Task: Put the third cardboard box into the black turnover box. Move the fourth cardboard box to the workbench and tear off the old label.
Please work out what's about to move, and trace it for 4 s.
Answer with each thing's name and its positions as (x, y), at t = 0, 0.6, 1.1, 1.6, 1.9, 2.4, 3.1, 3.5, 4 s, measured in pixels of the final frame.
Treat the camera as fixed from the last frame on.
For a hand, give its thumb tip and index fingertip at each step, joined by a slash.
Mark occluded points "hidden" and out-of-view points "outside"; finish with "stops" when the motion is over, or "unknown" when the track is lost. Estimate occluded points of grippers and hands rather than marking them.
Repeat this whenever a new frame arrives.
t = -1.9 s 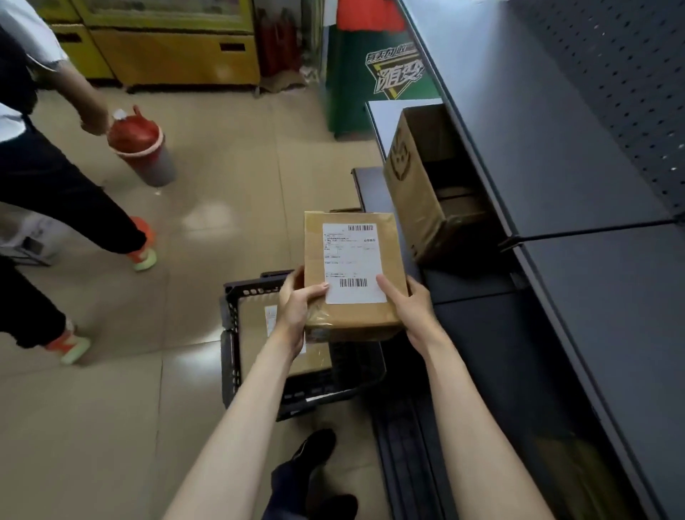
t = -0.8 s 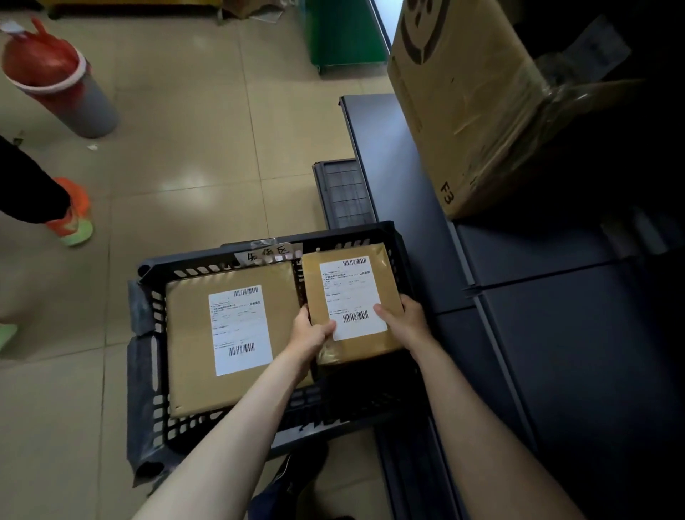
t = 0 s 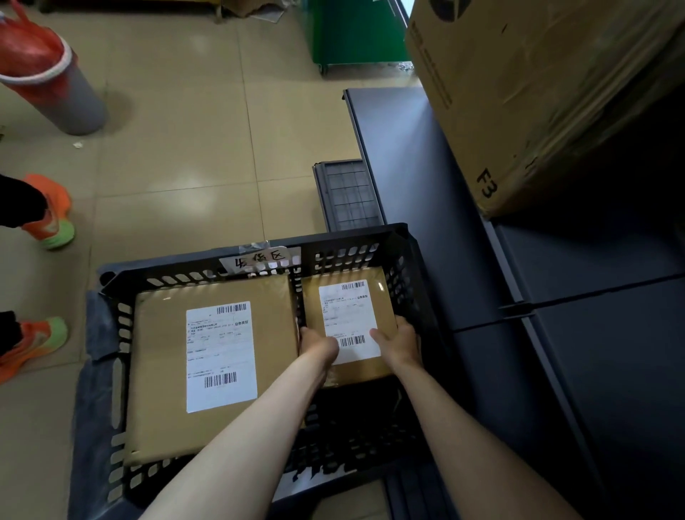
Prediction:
small taped cardboard box: (349, 325) (344, 331) (357, 336) (357, 336) hidden hidden hidden hidden hidden
left hand: (326, 338)/(305, 329) (338, 331)/(331, 307) (357, 279)/(349, 246) unknown
right hand: (374, 333)/(383, 324) (361, 331)/(372, 311) (506, 271)/(532, 218) unknown

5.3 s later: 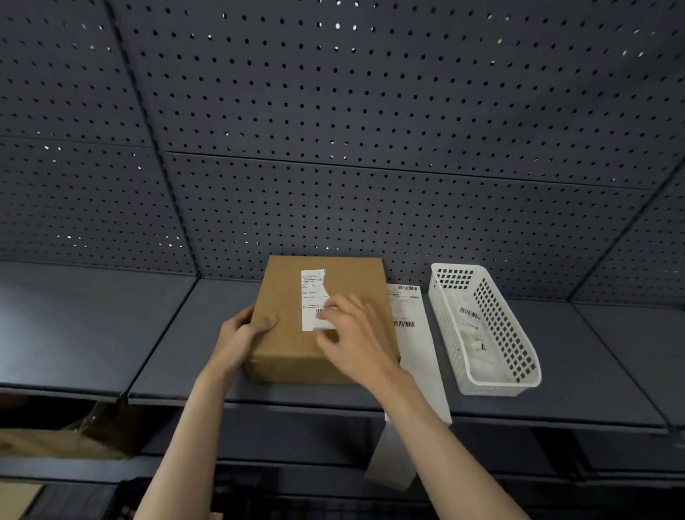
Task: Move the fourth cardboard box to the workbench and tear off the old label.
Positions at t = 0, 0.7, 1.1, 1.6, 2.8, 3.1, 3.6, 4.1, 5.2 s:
torn old shipping label: (315, 300) (311, 295) (312, 297) (312, 295) (312, 298) (312, 298) (312, 296) (317, 293) (344, 224)
left hand: (278, 316)/(272, 304) (276, 316)/(268, 304) (277, 317)/(270, 305) (276, 316)/(269, 304) (277, 316)/(269, 303) (277, 319)/(266, 304) (276, 318)/(269, 307) (296, 317)/(270, 310) (293, 316)/(271, 311)
right hand: (319, 327)/(322, 314) (305, 324)/(312, 335) (301, 324)/(309, 325) (311, 321)/(313, 325) (320, 307)/(317, 317) (312, 324)/(313, 328) (323, 306)/(326, 314) (330, 286)/(335, 297) (364, 207)/(363, 214)

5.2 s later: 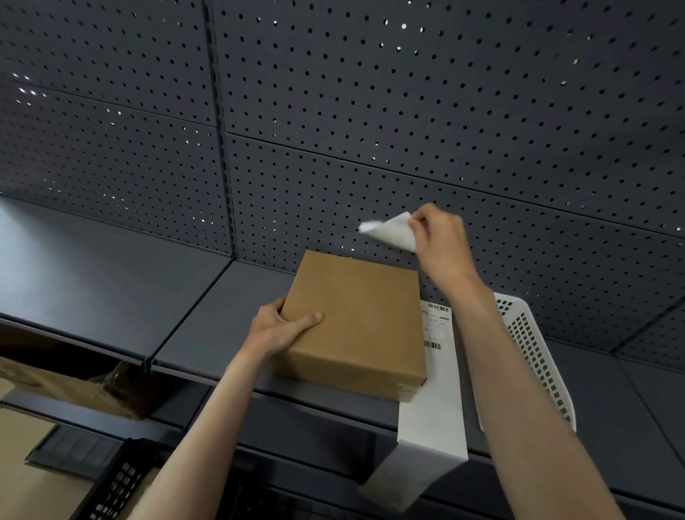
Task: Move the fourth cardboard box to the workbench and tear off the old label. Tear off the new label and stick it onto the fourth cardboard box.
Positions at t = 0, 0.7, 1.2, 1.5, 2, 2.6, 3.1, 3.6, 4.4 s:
large square cardboard box: (353, 322) (348, 319) (354, 322) (354, 323) (311, 318) stops
torn old shipping label: (391, 231) (512, 350) (504, 380) (503, 385) (501, 386) (506, 377) hidden hidden hidden
long strip of label backing paper: (433, 407) (433, 407) (433, 407) (433, 407) (433, 407) (433, 407) (435, 428) (431, 420) (428, 413)
left hand: (322, 314)/(300, 304) (317, 309)/(289, 298) (324, 311)/(298, 298) (324, 311)/(296, 298) (281, 308)/(260, 297) (283, 311)/(253, 281) (446, 388)/(449, 388) (419, 392)/(413, 398) (426, 342)/(428, 347)
right hand: (416, 218)/(413, 224) (525, 352)/(531, 366) (496, 388)/(496, 394) (488, 398)/(486, 388) (489, 400)/(488, 383) (494, 378)/(496, 377) (426, 355)/(421, 334) (412, 358)/(415, 345) (431, 342)/(428, 340)

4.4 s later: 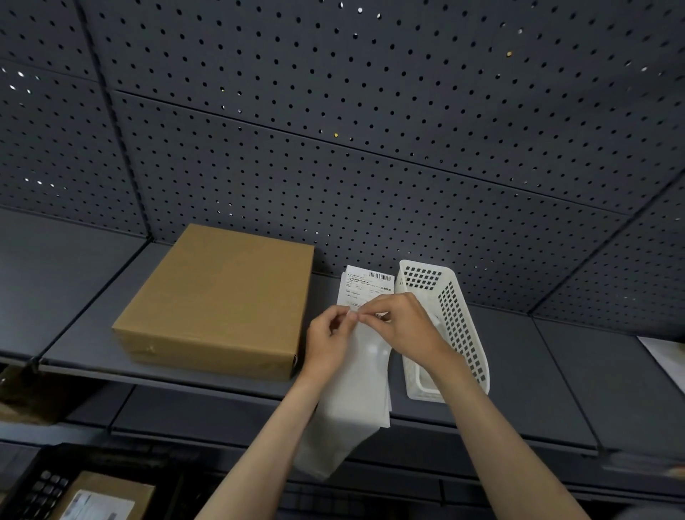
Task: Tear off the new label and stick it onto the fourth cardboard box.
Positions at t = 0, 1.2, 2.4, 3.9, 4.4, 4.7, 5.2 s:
new white shipping label: (366, 292) (375, 293) (439, 257) (392, 255) (283, 252) (207, 257) (205, 251)
long strip of label backing paper: (359, 384) (361, 382) (365, 372) (365, 403) (367, 351) stops
left hand: (353, 315)/(356, 320) (350, 320)/(356, 330) (352, 338)/(346, 354) (322, 513)/(322, 513) (246, 370)/(262, 366) (204, 241)/(231, 267) (208, 253)/(217, 259)
right hand: (356, 315)/(355, 313) (389, 272)/(385, 282) (478, 214)/(472, 221) (423, 218)/(417, 222) (324, 219)/(321, 226) (227, 277)/(228, 282) (224, 269)/(236, 270)

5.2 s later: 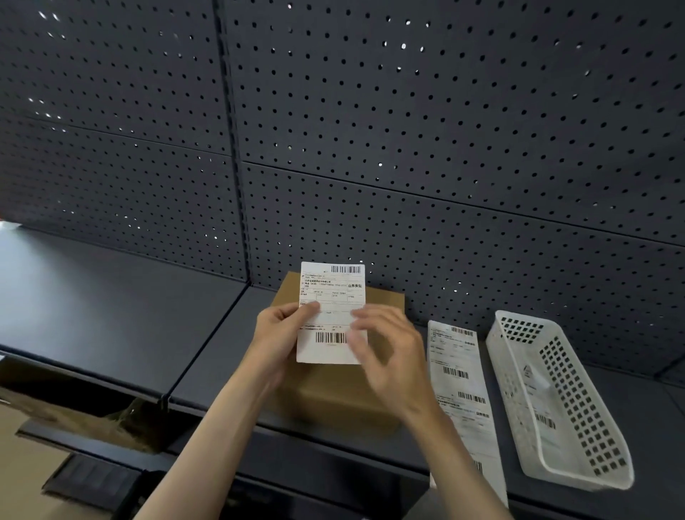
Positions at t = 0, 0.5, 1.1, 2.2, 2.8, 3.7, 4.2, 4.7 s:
new white shipping label: (332, 312) (334, 316) (345, 317) (337, 322) (337, 323) (343, 328) (340, 326) (339, 320)
left hand: (318, 307)/(325, 313) (313, 297)/(315, 323) (319, 300)/(314, 312) (310, 314)/(310, 314) (311, 316)/(309, 315) (334, 307)/(341, 291) (326, 305)/(329, 287) (320, 337)/(325, 316)
right hand: (345, 328)/(349, 326) (365, 317)/(361, 318) (372, 324)/(366, 327) (365, 321)/(362, 334) (368, 325)/(362, 336) (350, 312)/(349, 297) (352, 311)/(362, 299) (336, 351)/(341, 330)

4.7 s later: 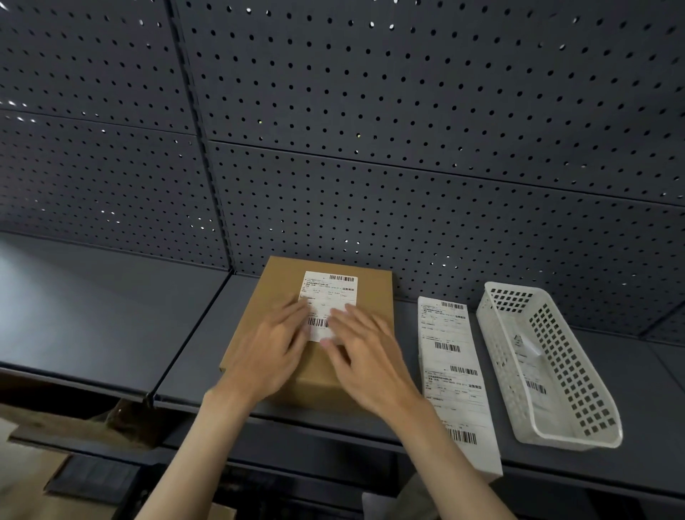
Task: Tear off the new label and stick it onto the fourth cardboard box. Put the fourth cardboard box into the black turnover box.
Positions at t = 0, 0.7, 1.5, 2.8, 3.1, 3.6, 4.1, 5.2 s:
large square cardboard box: (316, 330) (316, 330) (316, 330) (218, 353) (90, 434) outside outside outside
left hand: (308, 323)/(312, 301) (296, 348)/(300, 331) (303, 331)/(288, 307) (172, 348)/(167, 350) (33, 461)/(30, 459) outside outside outside
right hand: (325, 337)/(330, 315) (326, 357)/(347, 343) (337, 350)/(355, 330) (277, 326)/(293, 317) (167, 379)/(191, 357) outside/(61, 480) outside outside

